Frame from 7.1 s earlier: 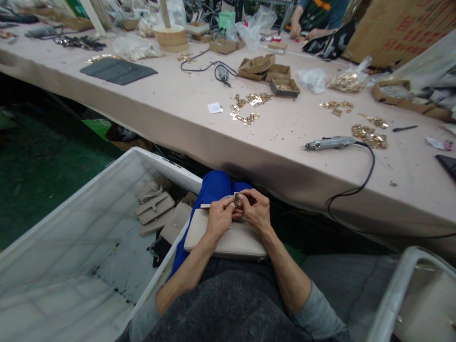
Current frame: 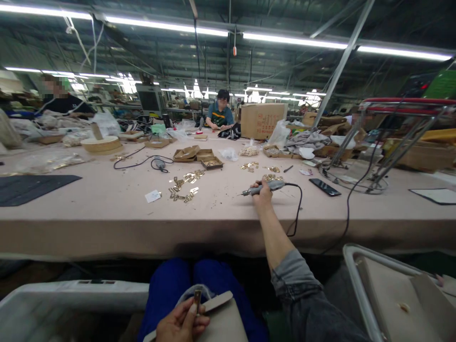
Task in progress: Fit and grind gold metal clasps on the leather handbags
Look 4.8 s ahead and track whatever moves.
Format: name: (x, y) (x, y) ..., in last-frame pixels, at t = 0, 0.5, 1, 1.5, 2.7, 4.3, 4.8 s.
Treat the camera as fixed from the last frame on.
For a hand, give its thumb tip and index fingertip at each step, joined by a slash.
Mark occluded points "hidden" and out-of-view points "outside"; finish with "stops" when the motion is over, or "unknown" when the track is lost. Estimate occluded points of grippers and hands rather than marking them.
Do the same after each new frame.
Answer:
beige leather handbag: (210, 323) outside outside outside (210, 334) hidden hidden
gray corded rotary tool: (264, 188) (235, 249) (219, 263) (213, 269) (233, 257) (258, 193) (260, 193)
left hand: (200, 301)/(198, 299) (200, 301)/(202, 304) (199, 304)/(202, 306) (199, 302)/(202, 307) (203, 305)/(204, 311) unknown
right hand: (266, 173)/(263, 182) (221, 241)/(225, 244) (200, 261)/(203, 269) (192, 270)/(196, 278) (212, 268)/(215, 271) (261, 182)/(259, 188) (263, 182)/(260, 188)

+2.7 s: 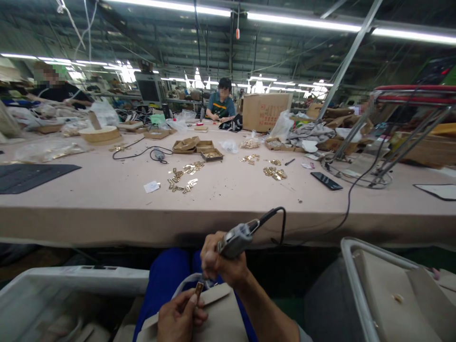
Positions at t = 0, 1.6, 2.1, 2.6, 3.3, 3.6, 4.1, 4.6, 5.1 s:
beige leather handbag: (207, 318) hidden hidden (208, 308) (193, 336) outside outside stops
gold metal clasp: (199, 289) hidden hidden (197, 286) (196, 280) (196, 283) stops
gray corded rotary tool: (229, 247) (258, 185) (260, 186) (260, 186) (249, 220) (231, 253) (227, 255) stops
right hand: (208, 257)/(211, 260) (262, 175)/(259, 181) (263, 175)/(260, 181) (263, 175)/(261, 181) (246, 206)/(247, 212) (223, 241)/(228, 246) (218, 244)/(224, 247) stops

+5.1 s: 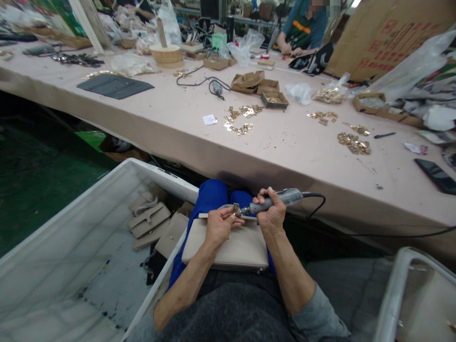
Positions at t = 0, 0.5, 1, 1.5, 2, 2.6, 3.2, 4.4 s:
gray corded rotary tool: (274, 201) (274, 201) (278, 203) (276, 204) (275, 205) (276, 207) (276, 209) (266, 215)
right hand: (269, 189)/(272, 194) (269, 189)/(272, 194) (273, 190)/(277, 194) (269, 191)/(271, 195) (269, 192)/(270, 196) (264, 196)/(263, 203) (262, 197)/(261, 204) (243, 206)/(244, 216)

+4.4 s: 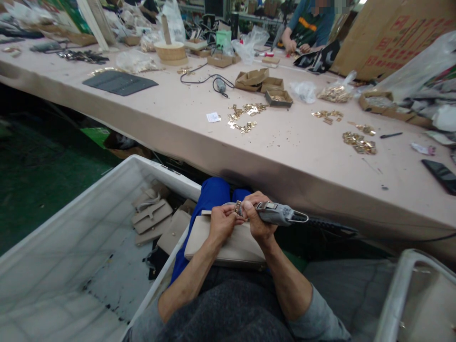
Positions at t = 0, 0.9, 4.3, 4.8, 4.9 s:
gray corded rotary tool: (269, 213) (301, 205) (261, 210) (252, 206) (249, 205)
right hand: (246, 203)/(247, 213) (285, 196)/(283, 202) (258, 204)/(260, 204) (250, 200)/(252, 201) (246, 199)/(250, 200)

